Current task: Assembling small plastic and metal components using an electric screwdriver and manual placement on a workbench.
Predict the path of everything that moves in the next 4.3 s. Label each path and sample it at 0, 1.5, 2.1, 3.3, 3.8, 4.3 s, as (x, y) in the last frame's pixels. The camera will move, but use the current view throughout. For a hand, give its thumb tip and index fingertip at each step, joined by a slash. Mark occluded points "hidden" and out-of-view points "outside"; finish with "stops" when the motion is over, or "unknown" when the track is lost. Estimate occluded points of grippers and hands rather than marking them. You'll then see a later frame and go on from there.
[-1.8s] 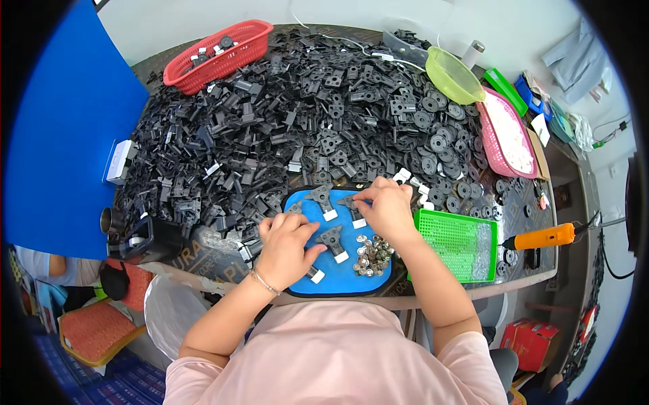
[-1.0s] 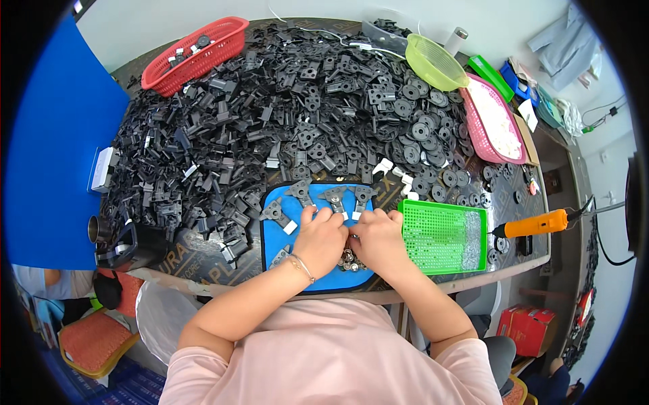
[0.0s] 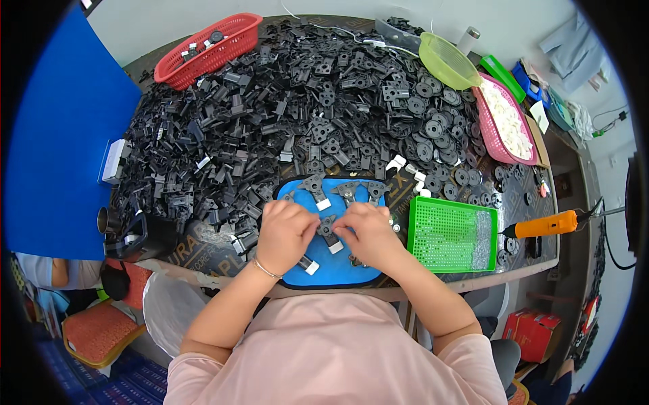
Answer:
left hand: (314, 224)/(314, 220) (258, 231)/(256, 223) unknown
right hand: (338, 233)/(337, 231) (310, 262)/(306, 259) (308, 268)/(302, 260) (330, 229)/(328, 223) (303, 239)/(300, 228) (303, 236)/(300, 229)

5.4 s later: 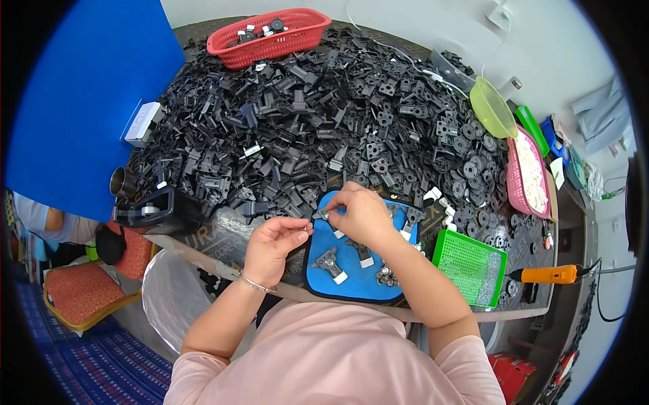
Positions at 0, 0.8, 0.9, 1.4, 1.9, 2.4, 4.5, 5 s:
small round metal insert: (308, 226) (339, 195) (341, 193) (359, 199) stops
left hand: (304, 235)/(303, 222) (334, 206)/(339, 179) (336, 204)/(340, 178) (324, 211)/(322, 194) (322, 215)/(320, 200) (314, 220)/(311, 205) unknown
right hand: (334, 216)/(335, 211) (342, 190)/(344, 191) (344, 189)/(344, 191) (363, 197)/(369, 194) (362, 201)/(367, 196) (399, 240)/(398, 236) (413, 220)/(417, 206) (420, 228)/(424, 222)

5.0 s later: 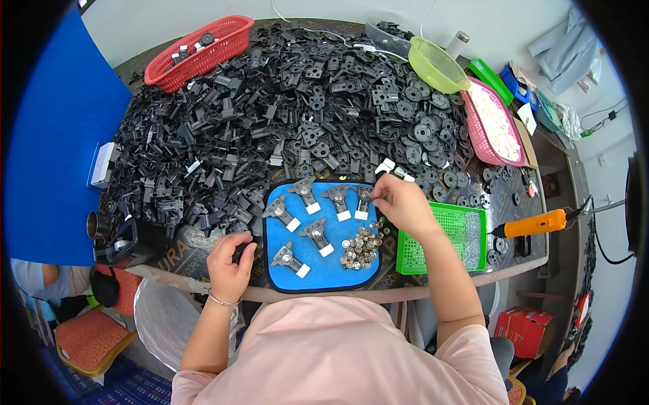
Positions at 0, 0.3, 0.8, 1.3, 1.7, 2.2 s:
black plastic disc: hidden hidden (425, 184) (367, 196) stops
right hand: (380, 204)/(381, 197) (378, 201)/(376, 198) (426, 190)/(430, 177) (371, 185)/(368, 180) (367, 203)/(368, 180) (376, 206)/(383, 174)

